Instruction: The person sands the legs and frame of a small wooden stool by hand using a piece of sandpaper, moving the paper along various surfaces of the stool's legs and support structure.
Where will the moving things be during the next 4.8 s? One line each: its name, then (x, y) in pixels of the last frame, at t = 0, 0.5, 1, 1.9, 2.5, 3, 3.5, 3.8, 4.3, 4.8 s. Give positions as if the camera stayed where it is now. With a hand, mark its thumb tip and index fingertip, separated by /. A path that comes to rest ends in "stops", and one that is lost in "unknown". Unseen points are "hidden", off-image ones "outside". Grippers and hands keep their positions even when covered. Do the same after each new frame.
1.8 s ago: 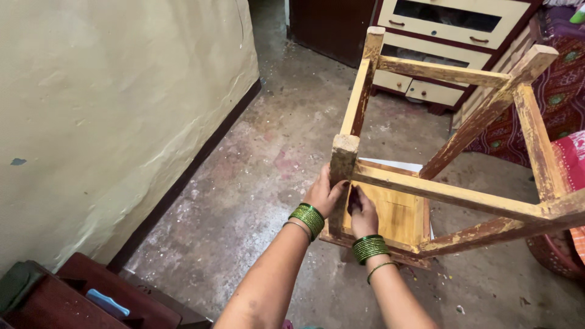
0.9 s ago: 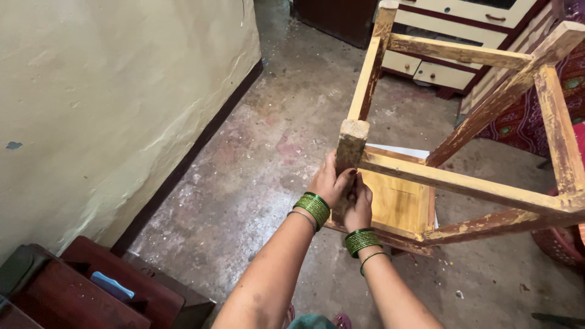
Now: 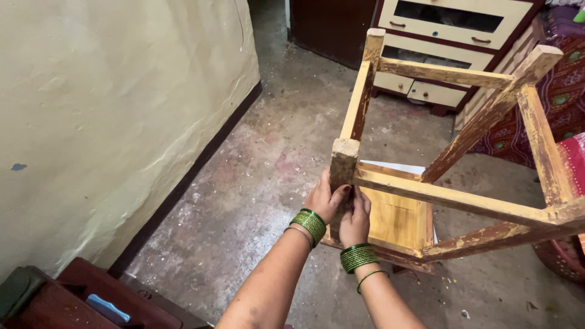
purple piece of sandpaper: (349, 200) (355, 206) (354, 197) (356, 206) (349, 201) (347, 220) (354, 196) (350, 198) (353, 222) (356, 242)
left hand: (347, 185)/(334, 165) (349, 187)/(334, 167) (347, 187)/(334, 167) (348, 185)/(335, 167) (347, 186)/(333, 167) (345, 187)/(333, 166) (349, 184)/(335, 167) (348, 184)/(335, 166) (347, 186)/(334, 164) (334, 204)/(325, 172)
right hand: (351, 205)/(356, 186) (355, 213)/(358, 193) (353, 193)/(357, 183) (356, 211)/(362, 192) (348, 205)/(354, 188) (348, 215)/(344, 214) (352, 201)/(360, 184) (351, 207)/(356, 183) (349, 206)/(341, 211) (356, 244)/(361, 229)

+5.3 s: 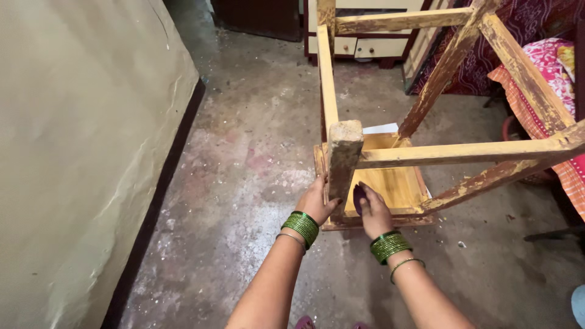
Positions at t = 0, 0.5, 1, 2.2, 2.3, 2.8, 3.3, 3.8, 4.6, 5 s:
purple piece of sandpaper: (358, 197) (343, 203) hidden hidden hidden (348, 220) (346, 218) (346, 216) (356, 194) (380, 188)
left hand: (338, 200)/(326, 171) (338, 197)/(330, 178) (339, 198)/(332, 181) (341, 205)/(333, 193) (342, 205)/(333, 191) (337, 206)/(331, 188) (341, 205)/(333, 187) (341, 204)/(332, 181) (342, 201)/(333, 188) (353, 181)/(333, 143)
right hand: (363, 198)/(362, 183) (348, 205)/(349, 181) (347, 210)/(347, 192) (342, 207)/(339, 209) (341, 204)/(336, 211) (350, 218)/(347, 213) (349, 205)/(340, 211) (347, 216)/(340, 210) (355, 193)/(352, 178) (382, 192)/(381, 171)

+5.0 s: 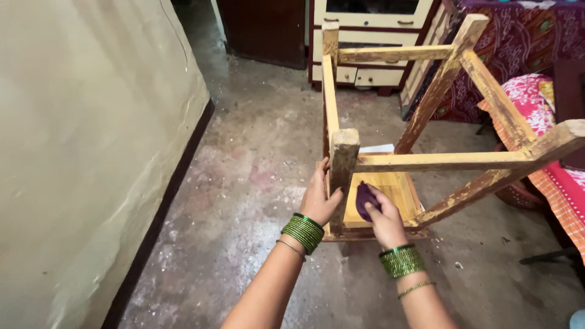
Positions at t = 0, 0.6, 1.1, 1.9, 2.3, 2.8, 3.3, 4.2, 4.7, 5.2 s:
purple piece of sandpaper: (365, 200) (373, 145) (365, 169) (367, 176) (362, 160) (366, 154) (370, 164) (354, 168) (342, 192) (355, 172)
left hand: (340, 191)/(323, 158) (344, 164)/(327, 134) (342, 161)/(330, 138) (342, 162)/(329, 139) (341, 162)/(329, 139) (342, 162)/(328, 139) (342, 161)/(329, 138) (338, 165)/(334, 138) (336, 157)/(335, 141) (337, 158)/(336, 143)
right hand: (367, 203)/(366, 185) (377, 153)/(373, 127) (365, 169)/(360, 151) (368, 172)/(361, 160) (363, 159)/(359, 139) (370, 163)/(367, 141) (375, 167)/(369, 148) (360, 184)/(345, 159) (344, 205)/(330, 189) (358, 185)/(341, 168)

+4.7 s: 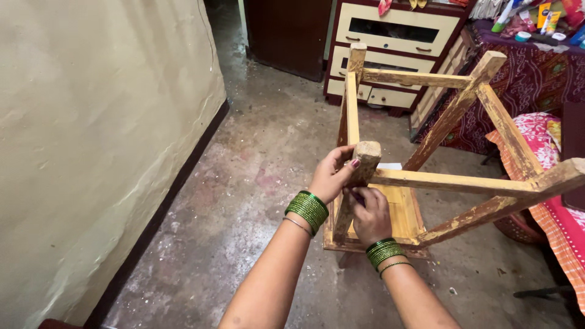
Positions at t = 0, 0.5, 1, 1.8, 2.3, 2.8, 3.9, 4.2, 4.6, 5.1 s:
purple piece of sandpaper: (357, 196) (374, 177) (358, 199) (374, 185) (364, 193) (358, 204) (361, 196) (354, 206) (358, 214) (372, 181)
right hand: (358, 208)/(347, 192) (375, 190)/(362, 172) (360, 206)/(348, 192) (371, 193)/(361, 173) (361, 195)/(352, 183) (357, 208)/(347, 199) (362, 204)/(353, 190) (354, 215)/(346, 204) (363, 226)/(349, 207) (371, 192)/(359, 172)

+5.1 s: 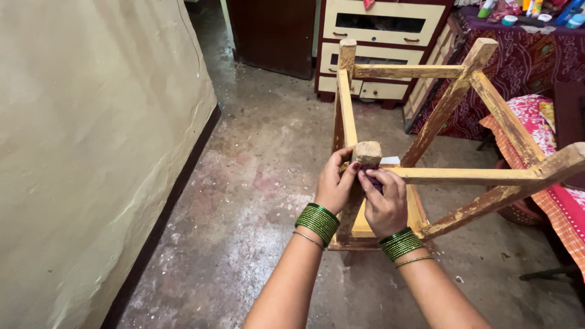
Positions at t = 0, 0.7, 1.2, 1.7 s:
purple piece of sandpaper: (373, 180) (371, 207) (363, 192) (356, 213)
left hand: (356, 163)/(353, 147) (347, 168)/(344, 151) (340, 186)/(344, 175) (354, 194)/(349, 177)
right hand: (372, 191)/(359, 172) (373, 217)/(359, 200) (365, 200)/(351, 185) (358, 220)/(346, 210)

